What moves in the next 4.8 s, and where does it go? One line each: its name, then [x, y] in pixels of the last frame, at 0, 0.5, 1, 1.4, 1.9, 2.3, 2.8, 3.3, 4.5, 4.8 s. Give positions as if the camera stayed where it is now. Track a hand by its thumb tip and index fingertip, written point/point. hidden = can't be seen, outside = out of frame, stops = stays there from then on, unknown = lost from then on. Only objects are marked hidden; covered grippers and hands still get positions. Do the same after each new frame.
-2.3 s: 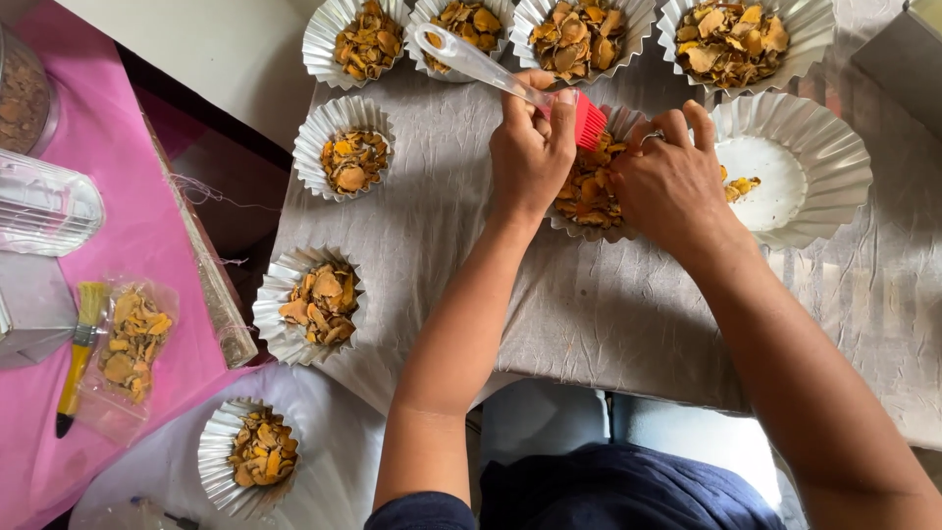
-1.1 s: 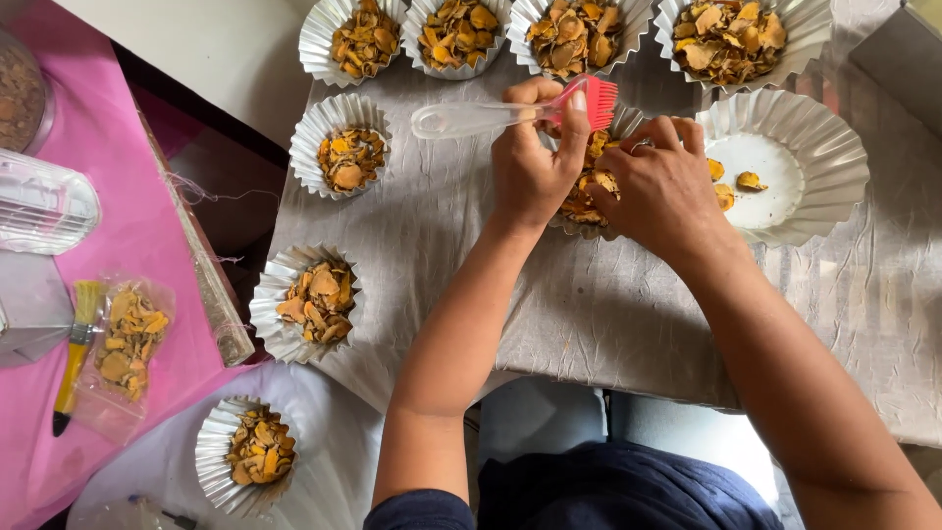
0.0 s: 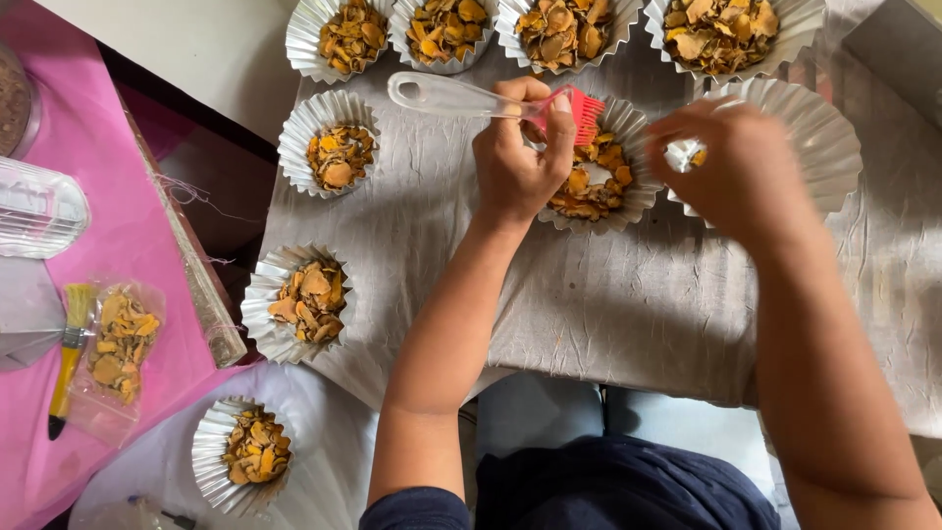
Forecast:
red silicone brush with clear handle: [496, 105] [489, 101] [504, 109] [489, 96] [484, 95] [524, 102] [494, 86] [504, 83] [496, 97] [488, 93]
round dried turmeric slice: [677, 130] [726, 132] stops
dried turmeric slice: hidden [620, 170] [682, 107] hidden hidden hidden hidden hidden hidden hidden
left hand: [559, 106]/[545, 102] [555, 103]/[542, 99] [565, 110]/[557, 113] [550, 97]/[538, 98] [548, 96]/[539, 97] [584, 116]/[578, 118] [554, 97]/[545, 95] [562, 98]/[550, 99] [564, 102]/[550, 104] [552, 97]/[539, 100]
right hand: [649, 155]/[644, 138] [595, 165]/[586, 156] [688, 105]/[692, 84] [593, 178]/[596, 164] [585, 170]/[584, 167] [651, 102]/[651, 98] [602, 182]/[598, 172] [596, 209]/[587, 189] [715, 122]/[741, 139] [608, 160]/[618, 167]

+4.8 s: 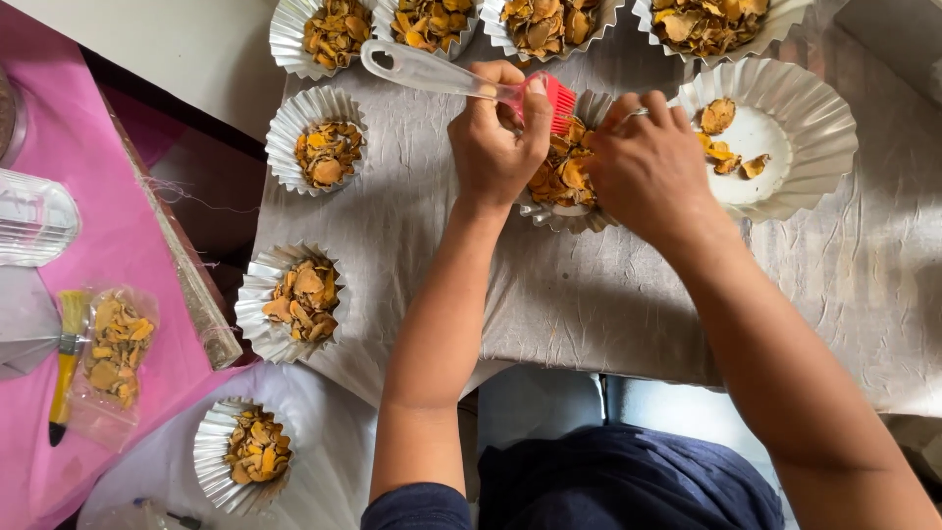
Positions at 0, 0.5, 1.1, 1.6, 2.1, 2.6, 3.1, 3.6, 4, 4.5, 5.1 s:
red silicone brush with clear handle: [471, 84] [461, 78] [494, 91] [482, 88] [456, 107] [482, 111] [476, 97] [491, 127] [488, 108] [482, 104] [488, 163]
dried turmeric slice: hidden [607, 154] [708, 96] hidden hidden hidden hidden hidden hidden hidden hidden
dried turmeric slice: hidden hidden hidden hidden [603, 125] [680, 123] hidden hidden hidden hidden hidden
left hand: [536, 85]/[524, 89] [529, 83]/[516, 89] [559, 103]/[549, 115] [543, 92]/[532, 105] [532, 100]/[520, 104] [547, 95]/[535, 99] [540, 90]/[526, 95] [566, 115]/[552, 117] [553, 96]/[538, 104] [544, 96]/[530, 101] [566, 135]/[552, 129]
right hand: [598, 148]/[608, 154] [581, 157]/[586, 151] [710, 95]/[723, 96] [613, 150]/[619, 138] [617, 130]/[618, 126] [693, 129]/[697, 113] [598, 152]/[604, 140] [612, 122]/[622, 117] [708, 124]/[749, 115] [617, 173]/[632, 178] [620, 119]/[614, 121]

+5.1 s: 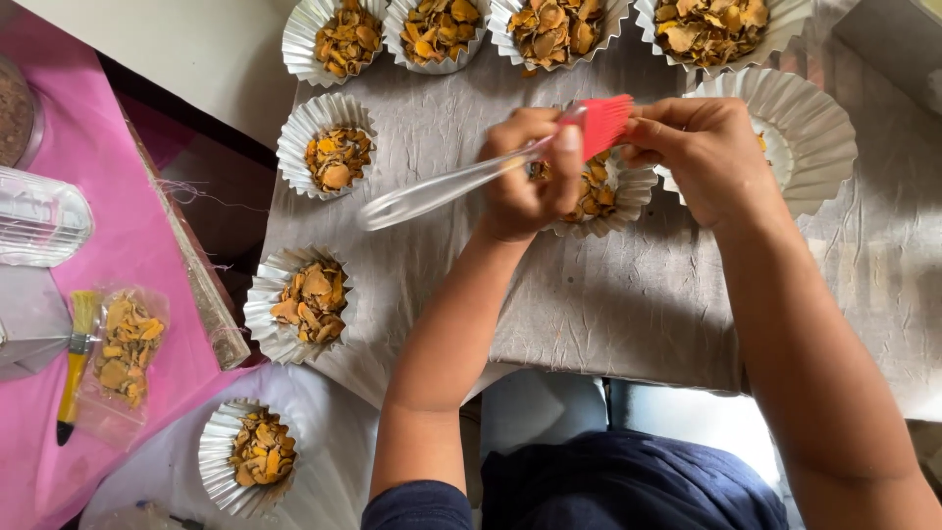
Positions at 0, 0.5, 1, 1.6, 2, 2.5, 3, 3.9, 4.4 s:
red silicone brush with clear handle: [497, 166] [474, 114] [484, 111] [483, 99] [484, 102] [483, 100] [528, 116] [490, 102] [492, 130]
left hand: [573, 140]/[559, 134] [541, 97]/[515, 73] [547, 92]/[524, 62] [549, 96]/[542, 89] [546, 94]/[532, 78] [545, 94]/[530, 80] [588, 119]/[583, 116] [551, 97]/[536, 82] [569, 119]/[561, 112]
right hand: [625, 126]/[620, 128] [682, 139]/[713, 151] [606, 169]/[613, 178] [679, 121]/[708, 95] [627, 143]/[624, 133] [588, 167]/[587, 163] [660, 87]/[663, 82] [581, 192]/[585, 183] [618, 140]/[619, 129]

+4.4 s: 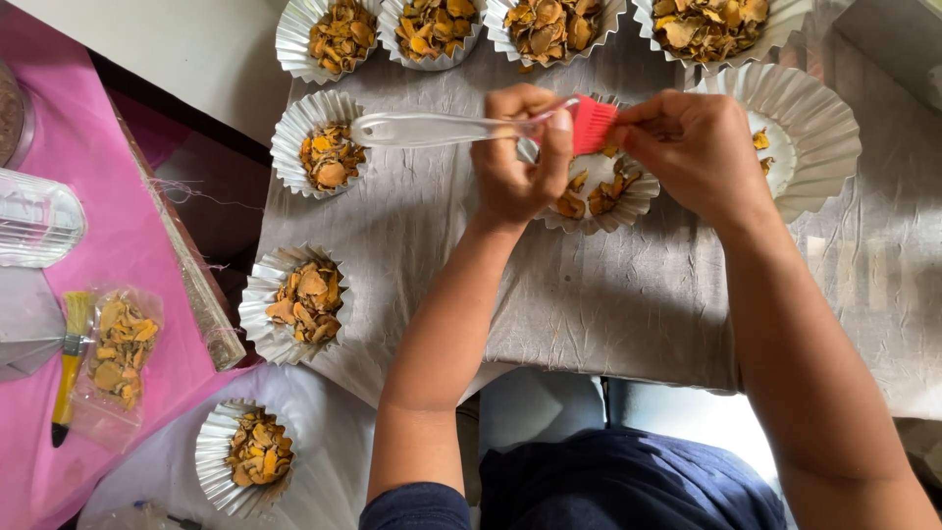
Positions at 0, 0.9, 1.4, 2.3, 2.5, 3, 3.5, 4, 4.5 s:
red silicone brush with clear handle: [486, 128] [481, 100] [517, 115] [486, 101] [471, 128] [473, 107] [459, 95] [492, 81] [488, 96]
left hand: [563, 117]/[556, 110] [543, 94]/[533, 87] [570, 108]/[565, 100] [550, 96]/[542, 87] [546, 109]/[533, 93] [541, 95]/[530, 84] [542, 78]/[502, 42] [573, 106]/[577, 76] [566, 96]/[565, 65]
right hand: [614, 138]/[615, 126] [576, 184]/[584, 176] [620, 133]/[621, 112] [591, 165]/[587, 162] [612, 132]/[614, 117] [727, 121]/[726, 103] [556, 185]/[555, 176] [620, 130]/[619, 119] [700, 116]/[704, 105]

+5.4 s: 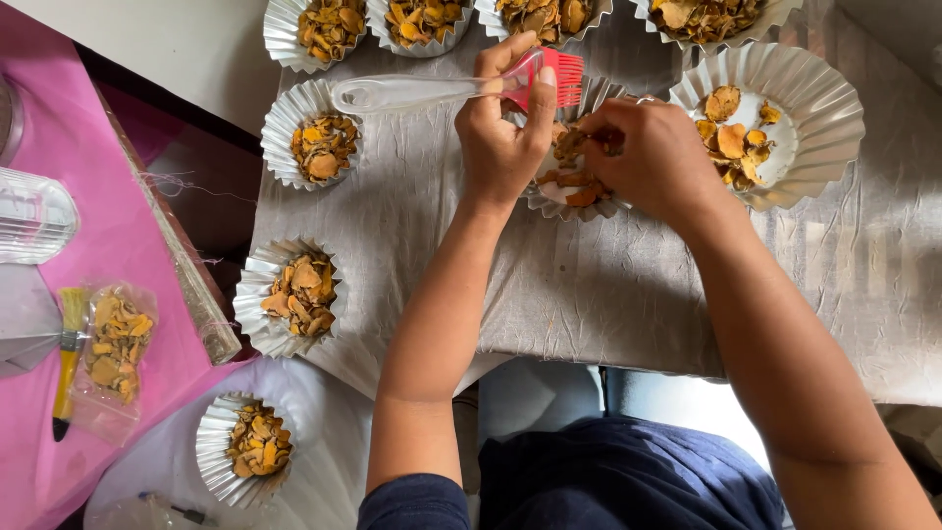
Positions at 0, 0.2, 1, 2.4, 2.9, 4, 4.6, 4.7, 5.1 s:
red silicone brush with clear handle: [458, 88] [447, 83] [464, 85] [493, 86] [490, 88] [482, 87] [449, 83] [458, 85] [505, 98]
left hand: [544, 78]/[530, 44] [541, 79]/[526, 42] [545, 81]/[535, 51] [565, 97]/[563, 76] [553, 88]/[547, 61] [552, 89]/[549, 68] [531, 77]/[520, 52] [534, 78]/[525, 54] [586, 109]/[581, 88]
right hand: [591, 149]/[580, 136] [599, 142]/[593, 88] [694, 89]/[719, 76] [687, 87]/[699, 76] [590, 158]/[606, 161] [658, 76]/[655, 78] [564, 165]/[566, 155] [566, 161]/[569, 158] [619, 101]/[620, 91]

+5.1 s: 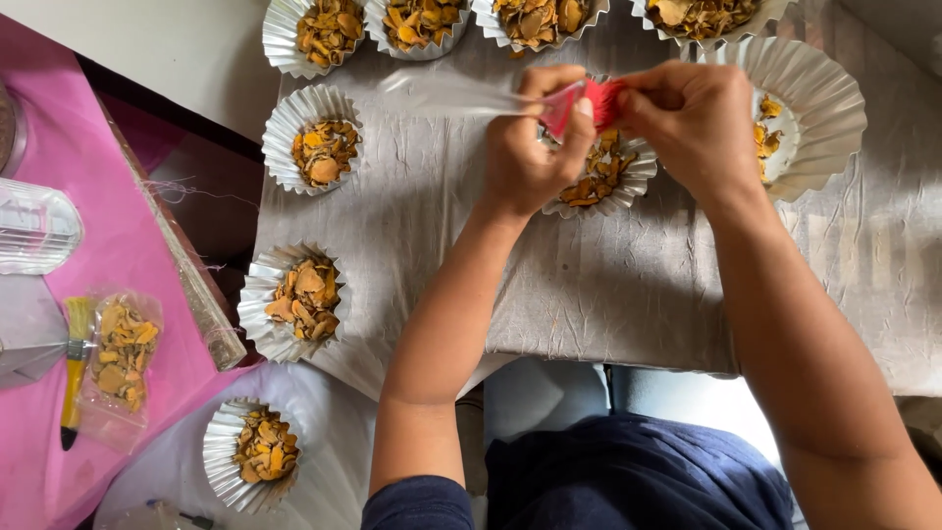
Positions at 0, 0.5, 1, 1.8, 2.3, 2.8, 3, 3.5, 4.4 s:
red silicone brush with clear handle: [503, 100] [455, 80] [447, 78] [463, 82] [478, 84] [459, 106] [512, 105] [475, 91] [498, 97]
left hand: [584, 109]/[579, 88] [545, 81]/[536, 60] [532, 77]/[526, 55] [545, 82]/[536, 57] [552, 85]/[543, 61] [555, 91]/[545, 66] [574, 99]/[567, 75] [544, 82]/[536, 58] [568, 95]/[561, 70]
right hand: [616, 100]/[617, 90] [654, 102]/[646, 101] [569, 145]/[586, 161] [697, 86]/[718, 90] [579, 178]/[600, 184] [603, 119]/[602, 104] [624, 94]/[622, 82] [600, 154]/[601, 129] [642, 76]/[636, 63]

